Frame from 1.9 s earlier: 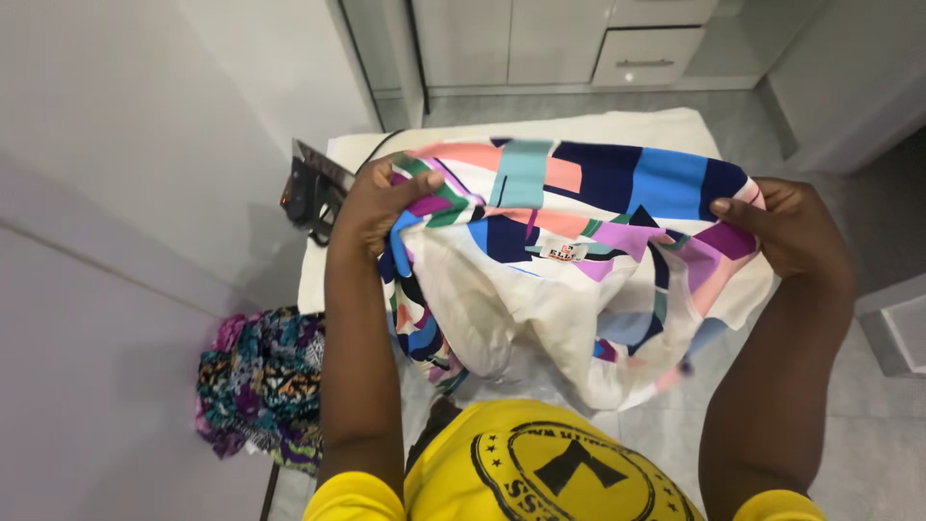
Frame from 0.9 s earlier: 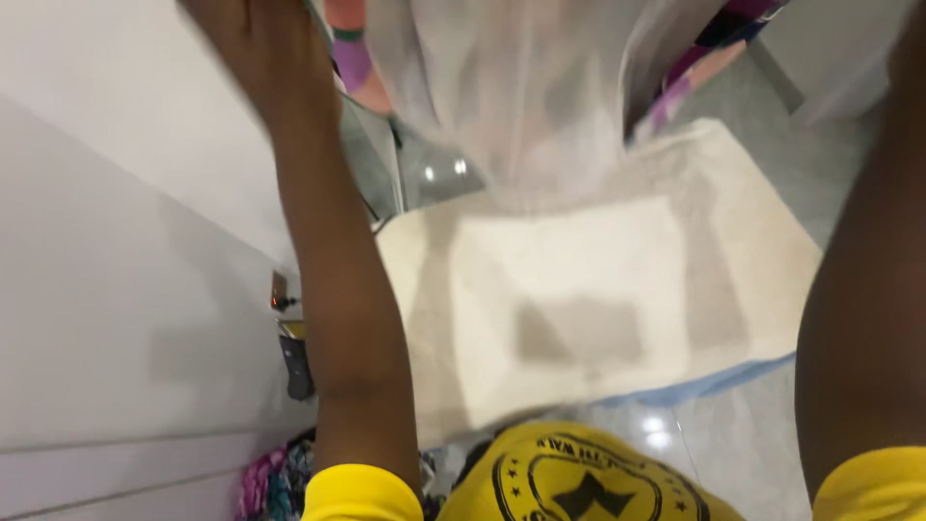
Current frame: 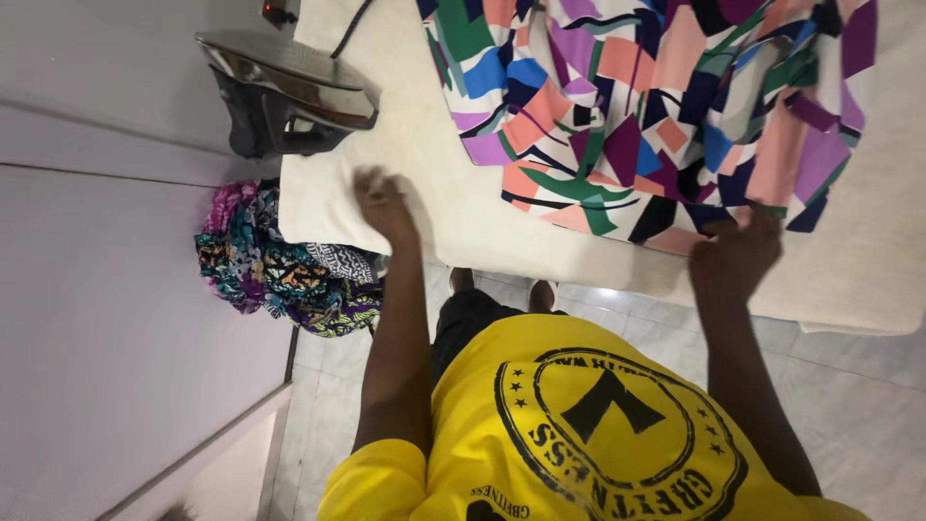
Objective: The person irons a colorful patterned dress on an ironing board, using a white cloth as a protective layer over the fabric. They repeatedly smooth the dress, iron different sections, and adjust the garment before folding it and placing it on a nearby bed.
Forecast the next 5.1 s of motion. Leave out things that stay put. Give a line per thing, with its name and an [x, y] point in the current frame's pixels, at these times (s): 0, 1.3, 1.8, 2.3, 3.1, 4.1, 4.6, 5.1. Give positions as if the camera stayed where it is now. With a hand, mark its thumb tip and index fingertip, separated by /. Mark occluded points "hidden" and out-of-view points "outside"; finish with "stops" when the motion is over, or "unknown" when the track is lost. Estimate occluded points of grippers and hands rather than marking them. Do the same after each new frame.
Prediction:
colorful patterned garment with white lining: [658, 101] [643, 61] [643, 61] [643, 61] [661, 83] [726, 80] [730, 78] [699, 75]
black corded clothes iron: [285, 98] [461, 69] [470, 113] [446, 79] [581, 172] [798, 221] [870, 180] [812, 210]
left hand: [391, 179]/[368, 169] [473, 31]/[441, 2] [489, 96]/[447, 65] [453, 74]/[430, 28] [582, 217]/[608, 174] [808, 252]/[814, 199] outside [836, 238]/[840, 180]
right hand: [710, 243]/[708, 230] [570, 121]/[581, 132] [527, 156]/[530, 148] [549, 175]/[544, 165] [788, 207]/[792, 220] [902, 137]/[924, 128] outside [908, 102]/outside

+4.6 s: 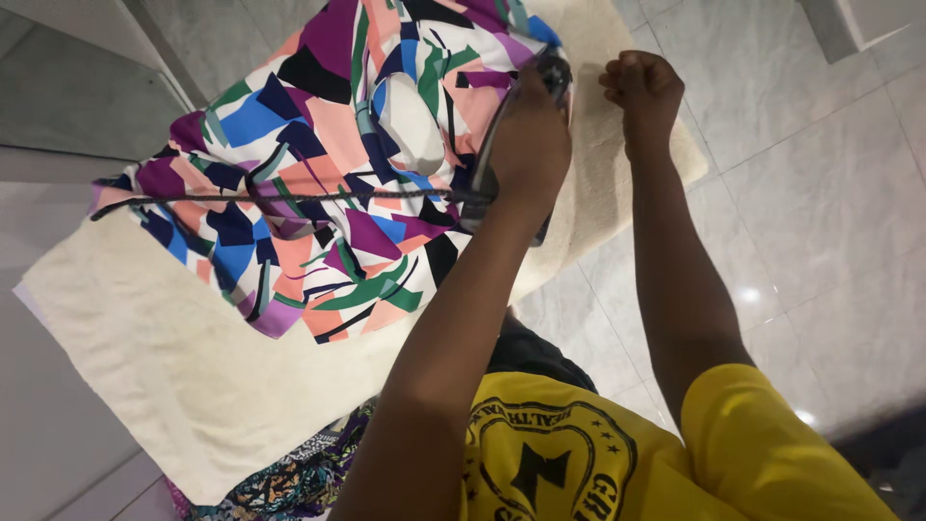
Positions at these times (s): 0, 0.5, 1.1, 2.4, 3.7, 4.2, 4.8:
black corded clothes iron: [518, 145] [491, 209] [518, 138] [281, 357] [105, 507] outside outside
left hand: [560, 106]/[530, 69] [541, 203]/[501, 161] [565, 96]/[541, 61] [360, 340]/[354, 303] [182, 448]/[145, 432] [11, 392]/[1, 394] [69, 388]/[31, 404]
right hand: [626, 56]/[620, 57] [525, 23]/outside [682, 78]/[666, 80] [516, 215]/[506, 180] [288, 335]/[282, 302] [248, 373]/[219, 341] [294, 343]/[277, 328]

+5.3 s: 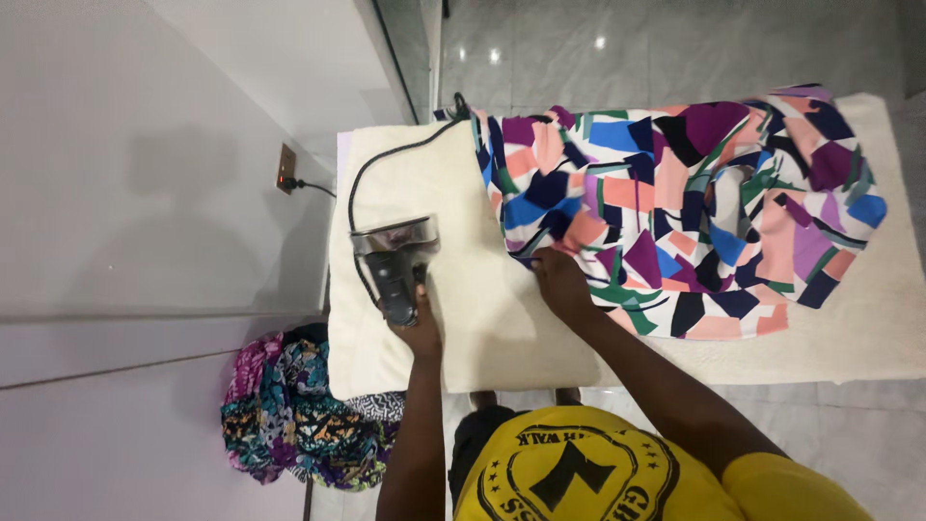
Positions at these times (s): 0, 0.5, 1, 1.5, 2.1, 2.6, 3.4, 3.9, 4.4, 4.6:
colorful patterned garment with white lining: [680, 210] [704, 212] [808, 241] [713, 141] [598, 205] [569, 166] [707, 211] [684, 207] [752, 40] [713, 150]
left hand: [421, 289]/[403, 285] [458, 309]/[413, 308] [668, 259]/[671, 246] [581, 206]/[584, 206] [592, 277]/[583, 240] [551, 256]/[511, 219] [451, 290]/[453, 281] [527, 293]/[536, 300] [475, 27]/[471, 6] [490, 204]/[463, 194]
right hand: [533, 266]/[535, 257] [739, 339]/[724, 334] outside unknown

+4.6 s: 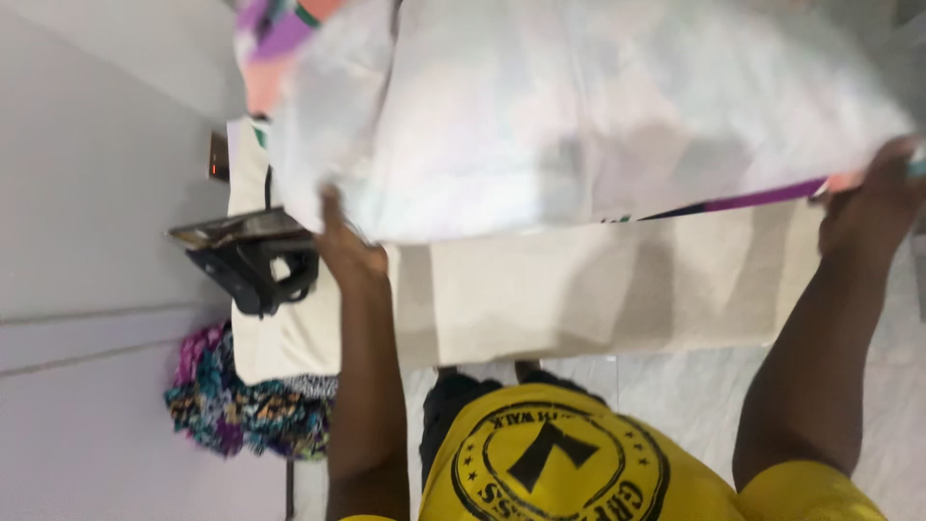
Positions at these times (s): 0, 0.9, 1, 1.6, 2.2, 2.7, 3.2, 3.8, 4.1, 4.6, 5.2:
colorful patterned garment with white lining: [579, 116] [546, 199] [533, 200] [533, 200] [533, 200] [542, 211] [550, 191] [559, 180] [559, 180] [559, 180] [552, 188]
black corded clothes iron: [250, 260] [250, 260] [250, 260] [230, 228] [206, 219] [452, 268] [638, 250] [609, 233] [531, 159] [562, 123] [634, 60]
left hand: [330, 193]/[320, 182] [327, 296]/[286, 314] [320, 298]/[270, 316] [268, 263]/[260, 258] [229, 279]/[193, 273] [473, 310]/[480, 270] [639, 288]/[653, 251] [611, 252]/[616, 222] [533, 166]/[520, 136] [576, 161]/[568, 127] [660, 68]/[649, 47]
right hand: [905, 141]/[880, 144] [723, 256]/[766, 250] [664, 255]/[691, 240] [387, 307]/[379, 285] [376, 302]/[368, 290] [717, 255]/[747, 265] [759, 253]/[753, 260] [704, 226]/[709, 212] [633, 218]/[666, 197] [716, 86]/[762, 81] [842, 71]/[848, 71]

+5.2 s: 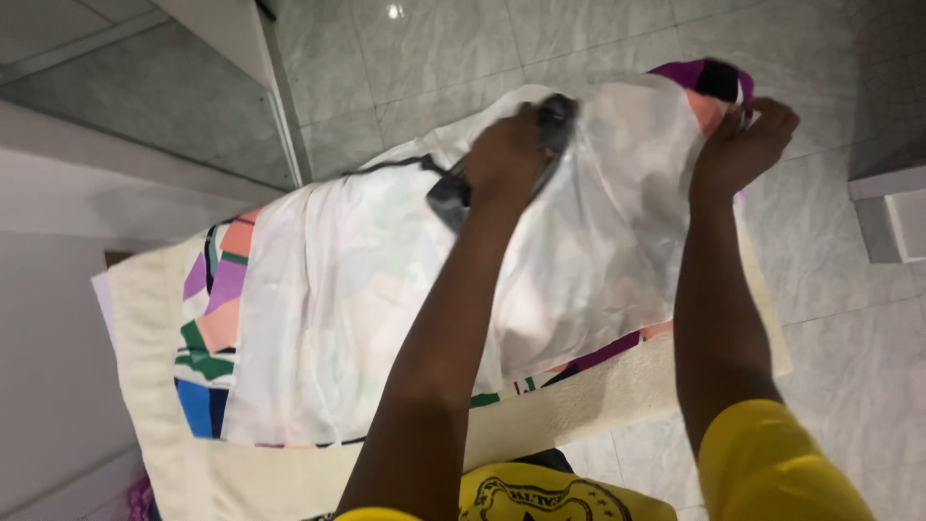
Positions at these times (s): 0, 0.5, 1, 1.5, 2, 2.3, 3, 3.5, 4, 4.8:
colorful patterned garment with white lining: [470, 268] [500, 240] [500, 240] [500, 240] [500, 240] [500, 240] [500, 240] [500, 240] [500, 240] [507, 223]
black corded clothes iron: [506, 162] [392, 207] [351, 295] [394, 390] [324, 307] [278, 439] [15, 291] [78, 339] stops
left hand: [544, 146]/[527, 124] [419, 180]/[393, 164] [382, 273]/[357, 262] [415, 375]/[414, 352] [341, 268]/[339, 263] [311, 414]/[311, 389] [38, 310]/[19, 306] [108, 362]/[86, 355] [131, 383]/[97, 391] [217, 355]/[219, 356]
right hand: [737, 109]/[743, 105] [540, 169]/[559, 135] [537, 168]/[558, 133] [523, 205]/[534, 172] [463, 311]/[477, 278] [457, 296]/[461, 268] [303, 355]/[311, 314] [295, 357]/[302, 315] [306, 365]/[313, 321] [375, 367]/[366, 352]

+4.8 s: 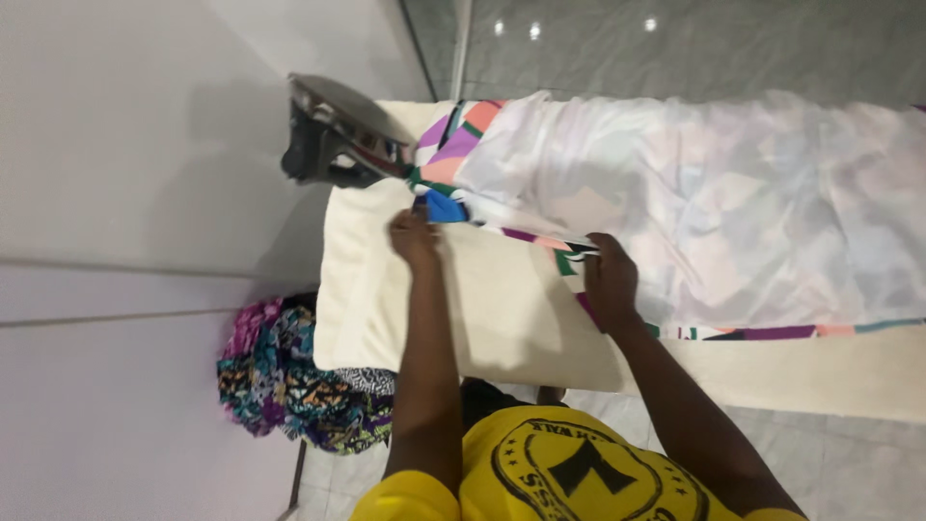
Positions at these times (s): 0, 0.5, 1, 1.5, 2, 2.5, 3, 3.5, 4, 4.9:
colorful patterned garment with white lining: [680, 210] [697, 209] [722, 212] [790, 225] [780, 254] [773, 221] [731, 217] [710, 94] [650, 165] [667, 224]
left hand: [413, 210]/[415, 212] [337, 163]/[314, 151] [523, 213]/[547, 222] [667, 235]/[682, 174] [674, 128]/[668, 127] [680, 174]/[668, 197] [706, 237]/[709, 211] outside [771, 227]/[791, 181] [496, 219]/[497, 190]
right hand: [594, 253]/[590, 238] [695, 254]/[688, 237] [647, 282]/[627, 270] outside outside outside [811, 293]/[787, 329] [856, 245]/[869, 260] [738, 254]/[750, 242] [919, 234]/[873, 225]

